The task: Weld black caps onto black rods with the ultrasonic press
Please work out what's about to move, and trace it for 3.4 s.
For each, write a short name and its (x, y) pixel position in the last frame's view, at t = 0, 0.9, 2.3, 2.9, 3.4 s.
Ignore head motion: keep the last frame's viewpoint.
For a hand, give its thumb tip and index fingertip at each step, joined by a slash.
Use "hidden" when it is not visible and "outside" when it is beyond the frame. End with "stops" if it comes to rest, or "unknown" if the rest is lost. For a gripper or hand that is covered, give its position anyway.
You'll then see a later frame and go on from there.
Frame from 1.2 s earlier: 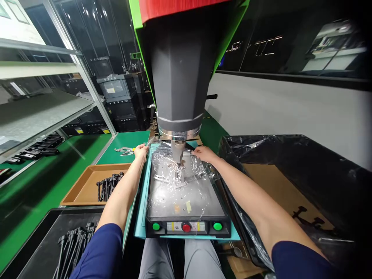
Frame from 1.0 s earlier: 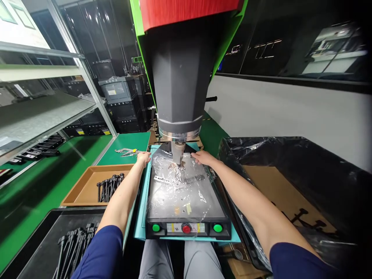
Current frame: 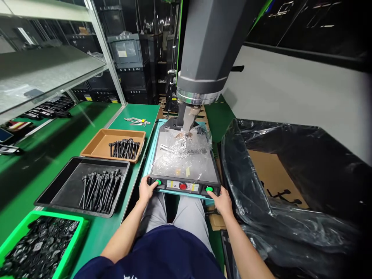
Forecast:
clear plastic film sheet: (183, 155) (183, 155) (176, 176) (176, 202) (174, 198)
left hand: (157, 182)/(151, 175) (158, 186)/(151, 176) (146, 202)/(144, 201) (160, 229)/(161, 226) (157, 212)/(159, 208)

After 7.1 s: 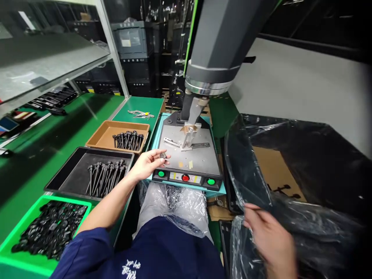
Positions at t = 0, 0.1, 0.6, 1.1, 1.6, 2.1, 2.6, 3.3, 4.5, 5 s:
clear plastic film sheet: (177, 208) (177, 208) (177, 208) (177, 208) (177, 208) (177, 208) (177, 208) (177, 208) (182, 211) (186, 207)
black rod: hidden hidden (186, 176) (188, 180) (189, 182) (193, 162) (189, 137) stops
round black cap: (163, 156) (171, 158) (179, 167) (184, 171) (187, 173) (192, 152) (190, 126) stops
left hand: (166, 160)/(167, 152) (173, 163)/(176, 156) (180, 171)/(183, 163) (185, 174)/(187, 169) (187, 178)/(192, 172) (195, 154)/(196, 147) (191, 131)/(188, 126) (193, 127)/(191, 126) (174, 222)/(180, 208) (178, 195)/(175, 200)
right hand: (242, 205)/(237, 209) (212, 193)/(208, 196) (192, 183)/(186, 175) (193, 188)/(188, 193) (195, 190)/(192, 197) (199, 170)/(193, 164) (202, 166)/(201, 159) (203, 179)/(201, 175) (199, 233)/(192, 215) (193, 222)/(192, 204)

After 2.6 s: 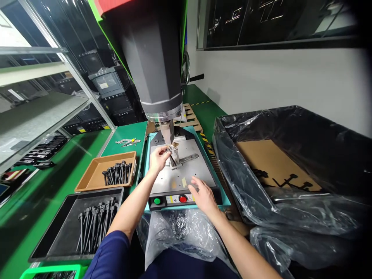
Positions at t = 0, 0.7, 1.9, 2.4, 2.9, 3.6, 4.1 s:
clear plastic film sheet: (181, 235) (181, 235) (189, 245) (190, 239) (184, 195) (169, 166) (171, 168)
left hand: (171, 153)/(168, 148) (173, 147)/(172, 147) (178, 265)/(184, 242) (173, 228)/(173, 235) (174, 198)/(169, 197) (146, 153)/(145, 161) (147, 155)/(142, 160)
right hand: (191, 185)/(190, 177) (199, 200)/(197, 193) (211, 273)/(200, 247) (196, 261)/(193, 235) (194, 176)/(196, 179) (183, 137)/(186, 143) unknown

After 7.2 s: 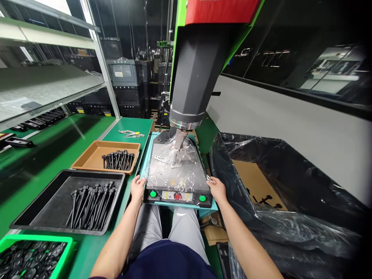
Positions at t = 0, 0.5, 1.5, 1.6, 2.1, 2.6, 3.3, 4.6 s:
clear plastic film sheet: (176, 169) (175, 176) (174, 200) (176, 199) (179, 198) stops
black rod: (176, 155) (176, 155) (176, 155) (176, 155) (176, 155) (173, 178) (71, 192) hidden
round black cap: (178, 146) (178, 146) (178, 146) (178, 146) (178, 146) (176, 166) (64, 185) hidden
left hand: (146, 177)/(140, 175) (138, 174)/(134, 171) (150, 185)/(147, 179) (150, 189)/(148, 183) (145, 193)/(144, 189) (162, 191)/(162, 181) (73, 202)/(73, 200) unknown
right hand: (206, 178)/(209, 176) (213, 192)/(216, 190) (206, 229)/(212, 227) (206, 207)/(210, 204) (178, 147)/(178, 146) (174, 163)/(175, 163) (157, 193)/(158, 187) unknown

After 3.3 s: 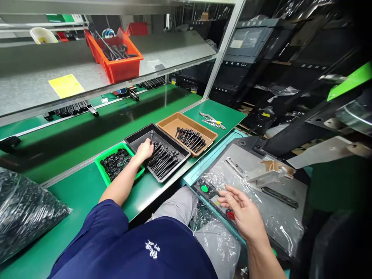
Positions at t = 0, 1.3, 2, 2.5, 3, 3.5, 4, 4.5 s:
black rod: hidden hidden hidden hidden (249, 219) (250, 219) (268, 219) (275, 179)
round black cap: hidden hidden (136, 159) (220, 178) (261, 209) (256, 208) (273, 205) (288, 170)

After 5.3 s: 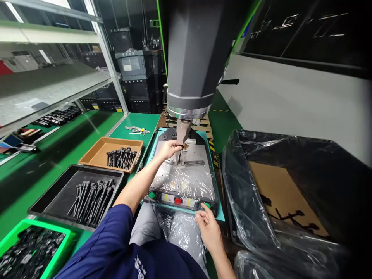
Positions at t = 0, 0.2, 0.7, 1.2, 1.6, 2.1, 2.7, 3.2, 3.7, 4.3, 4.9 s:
clear plastic film sheet: (180, 203) (180, 203) (180, 203) (179, 194) (178, 185) (176, 172) (179, 168) stops
left hand: (182, 148)/(182, 147) (181, 148)/(181, 148) (163, 142)/(164, 141) (180, 183)/(183, 176) (178, 167)/(175, 170) (177, 148)/(170, 151) (174, 138)/(168, 141) (164, 135)/(161, 137) (149, 197)/(146, 198) (149, 199)/(146, 200) (152, 191)/(148, 187)
right hand: (198, 213)/(199, 204) (200, 213)/(201, 204) (210, 197)/(214, 193) (195, 188)/(198, 188) (196, 180)/(200, 173) (191, 143)/(197, 149) (186, 136)/(190, 140) (210, 136)/(211, 137) (210, 210)/(217, 206) (210, 210)/(215, 206) (208, 175)/(214, 170)

